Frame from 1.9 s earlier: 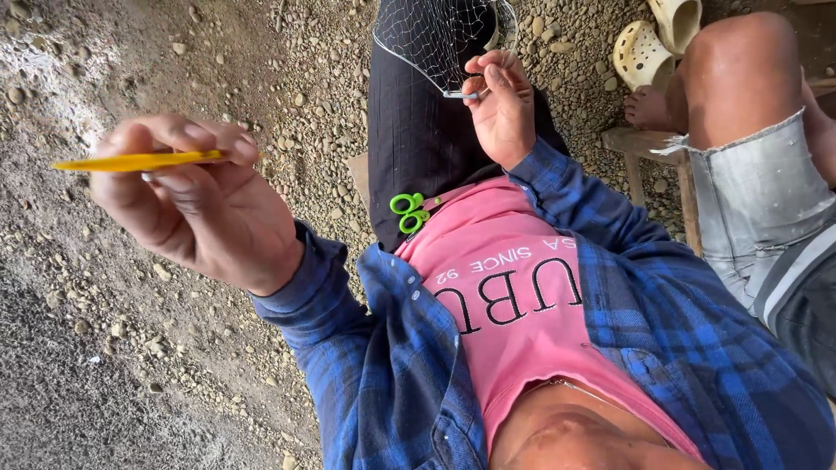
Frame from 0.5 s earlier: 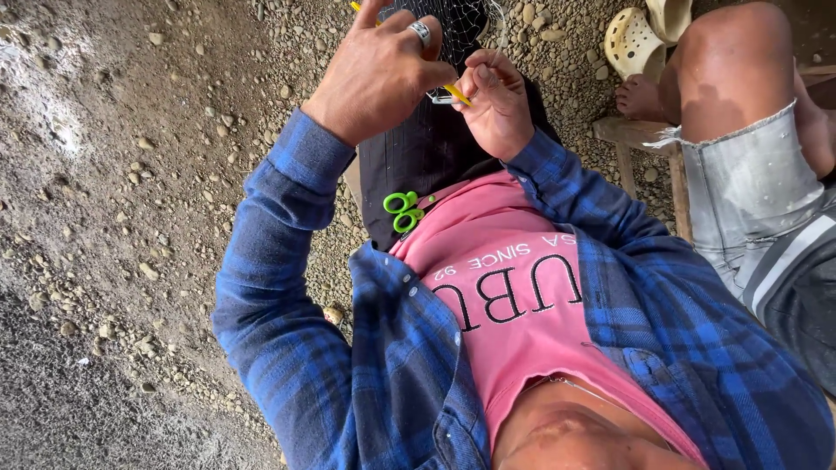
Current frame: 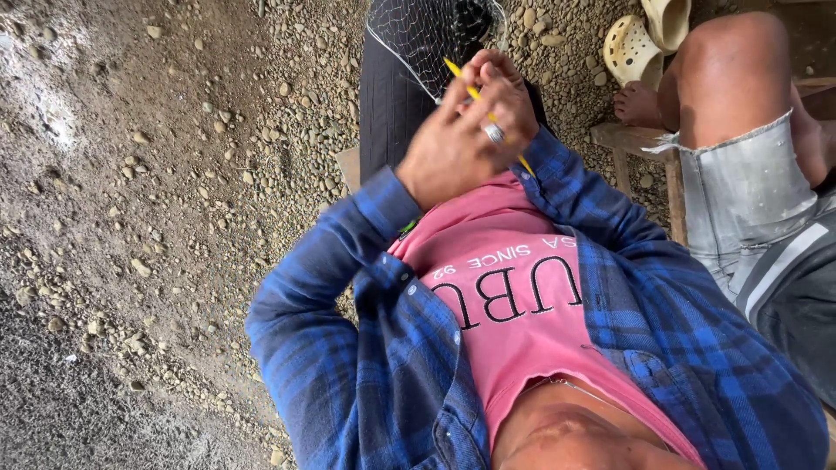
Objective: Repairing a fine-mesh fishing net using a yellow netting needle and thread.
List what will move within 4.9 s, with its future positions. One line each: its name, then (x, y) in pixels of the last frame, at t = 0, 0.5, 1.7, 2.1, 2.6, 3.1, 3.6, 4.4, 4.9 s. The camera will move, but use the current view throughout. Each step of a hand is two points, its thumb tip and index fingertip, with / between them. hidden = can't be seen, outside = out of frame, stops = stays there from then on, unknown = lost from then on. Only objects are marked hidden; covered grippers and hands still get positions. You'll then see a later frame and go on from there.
yellow netting needle: (486, 114) (756, 307) hidden hidden hidden (406, 11) (428, 89) (452, 46) (446, 46)
fine-mesh fishing net: (428, 34) (434, 34) (427, 30) (424, 28) (424, 23) (449, 36) (430, 17) (416, 7) (419, 10)
left hand: (513, 151)/(519, 142) (684, 261)/(745, 270) (772, 211)/(835, 189) (778, 213)/outside (777, 208)/outside (378, 39)/(403, 1) (394, 108)/(416, 87) (453, 59)/(441, 32) (447, 77)/(447, 45)
right hand: (483, 72)/(479, 62) (478, 68)/(475, 63) (475, 63)/(479, 60) (472, 69)/(474, 61) (472, 63)/(476, 60) (476, 66)/(478, 66) (470, 78)/(470, 71) (451, 85)/(447, 78) (447, 91)/(445, 89)

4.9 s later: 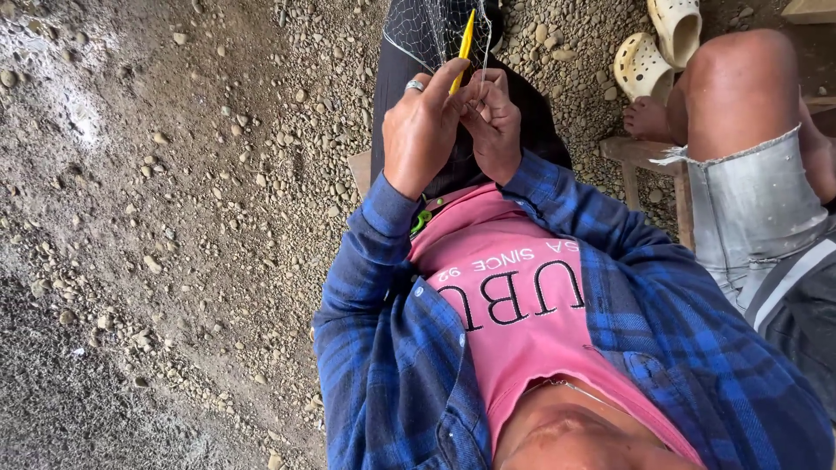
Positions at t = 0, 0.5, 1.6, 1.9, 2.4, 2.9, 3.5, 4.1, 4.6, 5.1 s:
yellow netting needle: (461, 63) (470, 57) (409, 95) (410, 85) (418, 93) (465, 168) (475, 195) (503, 204) (520, 216) (474, 209)
fine-mesh fishing net: (438, 29) (443, 25) (442, 45) (440, 44) (440, 45) (441, 46) (438, 46) (437, 47) (440, 43) (445, 47)
left hand: (462, 91)/(462, 62) (460, 72)/(457, 69) (385, 101)/(405, 89) (387, 91)/(405, 79) (408, 91)/(426, 82) (479, 187)/(486, 177) (463, 205)/(467, 174) (495, 220)/(518, 184) (506, 228)/(527, 192) (467, 220)/(484, 184)
right hand: (461, 105)/(459, 103) (458, 101)/(464, 107) (466, 87)/(466, 89) (472, 86)/(473, 88) (468, 93)/(469, 91) (465, 99)/(466, 97) (461, 102)/(462, 98) (465, 110)/(463, 107) (468, 103)/(468, 106) (490, 86)/(491, 86)

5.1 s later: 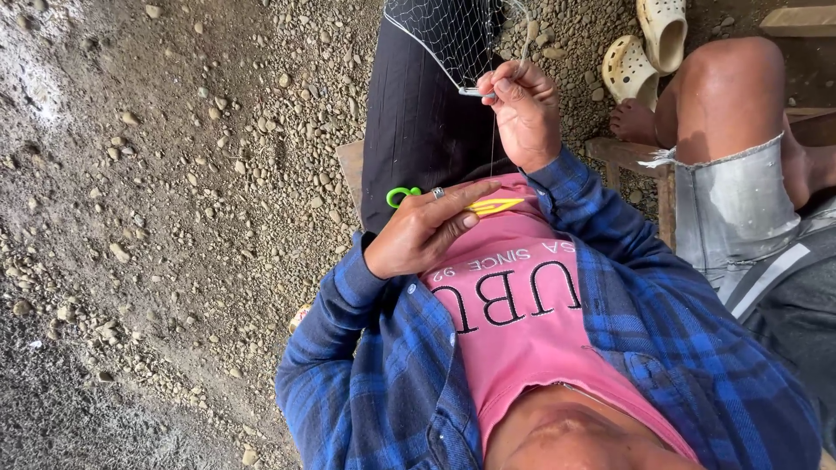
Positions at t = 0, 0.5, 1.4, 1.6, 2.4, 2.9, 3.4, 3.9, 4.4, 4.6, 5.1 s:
yellow netting needle: (483, 208) (541, 206) (451, 125) (455, 127) (468, 114) (482, 84) (440, 137) (458, 98) (324, 121) (182, 168) (120, 235)
left hand: (475, 219)/(494, 182) (524, 216)/(542, 178) (425, 152)/(440, 122) (430, 154)/(442, 124) (449, 140)/(455, 113) (470, 118)/(467, 83) (447, 144)/(455, 119) (458, 122)/(442, 78) (322, 123)/(323, 113) (179, 172)/(178, 154) (78, 261)/(72, 233)
right hand: (498, 81)/(499, 81) (483, 113)/(490, 101) (505, 86)/(500, 88) (499, 86)/(498, 91) (492, 94)/(489, 94) (486, 102)/(486, 111) (483, 95)/(481, 102) (479, 97)/(480, 102) (471, 111)/(485, 105) (470, 104)/(485, 104) (475, 103)/(490, 103)

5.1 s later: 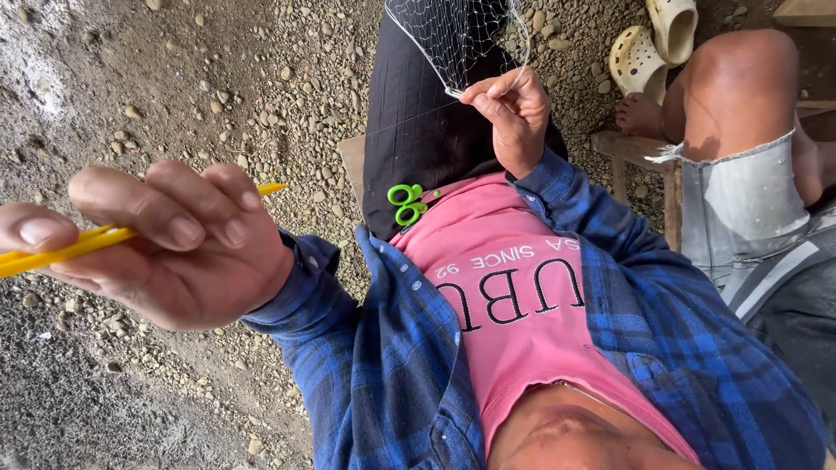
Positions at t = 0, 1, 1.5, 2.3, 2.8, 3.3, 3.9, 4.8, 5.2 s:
yellow netting needle: (111, 236) (128, 295) (180, 201) (465, 95) (475, 114) (463, 111) (437, 65) (770, 275) (764, 269)
fine-mesh fishing net: (453, 37) (453, 33) (461, 24) (464, 19) (460, 22) (457, 24) (467, 29) (461, 24) (458, 21)
left hand: (68, 263)/(60, 236) (104, 311)/(104, 298) (163, 206)/(155, 197) (461, 108)/(460, 90) (475, 107)/(476, 93) (460, 102)/(455, 83) (431, 61)/(431, 46) (696, 251)/(769, 254) (696, 253)/(765, 246)
right hand: (479, 96)/(494, 96) (475, 100)/(475, 100) (520, 68)/(522, 60) (522, 81)/(512, 83) (517, 87)/(509, 86) (518, 84)/(509, 85) (517, 85)/(509, 87) (513, 59)/(523, 51) (508, 65)/(525, 58)

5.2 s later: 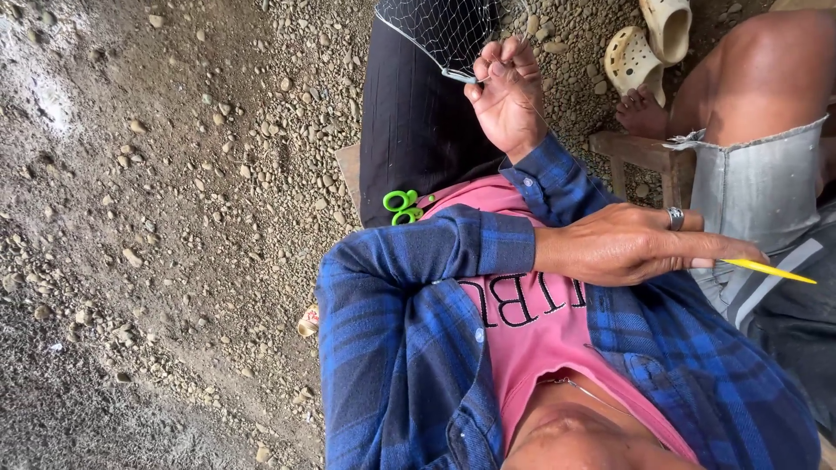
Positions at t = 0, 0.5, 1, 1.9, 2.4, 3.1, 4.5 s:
yellow netting needle: (751, 265) (733, 255) (720, 249) (451, 107) (467, 87) (443, 58) (386, 110)
left hand: (685, 251)/(751, 242) (691, 260)/(738, 237) (686, 258)/(728, 237) (410, 131)/(434, 105) (446, 113)/(471, 84) (425, 75)/(444, 56) (412, 106)/(424, 91)
right hand: (492, 69)/(509, 62) (473, 94)/(486, 82) (476, 102)/(482, 84) (475, 94)/(483, 45) (470, 89)/(493, 29) (462, 92)/(467, 33) (460, 88)/(464, 32)

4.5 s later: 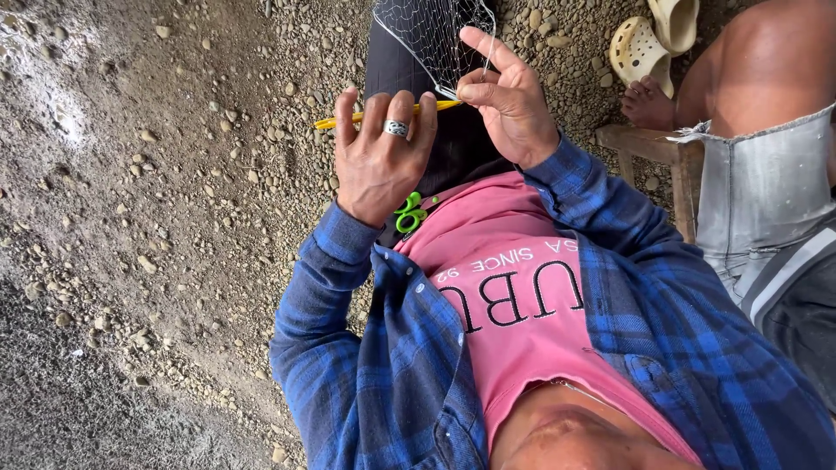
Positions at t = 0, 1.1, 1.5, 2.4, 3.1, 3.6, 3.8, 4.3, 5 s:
yellow netting needle: (388, 115) (383, 165) (484, 187) (462, 149) (391, 85) (408, 86) (454, 112) (428, 178) (497, 210)
left hand: (414, 110)/(426, 95) (377, 181)/(389, 154) (463, 198)/(476, 165) (440, 167)/(469, 129) (424, 87)/(438, 75) (429, 87)/(448, 85) (463, 115)/(487, 103) (419, 197)/(424, 166) (471, 215)/(489, 194)
right hand: (462, 89)/(465, 33) (466, 92)/(466, 34) (456, 107)/(460, 46) (485, 91)/(498, 40) (487, 83)/(498, 30) (482, 93)/(481, 42) (483, 103)/(470, 53) (487, 105)/(482, 40) (476, 114)/(482, 57)

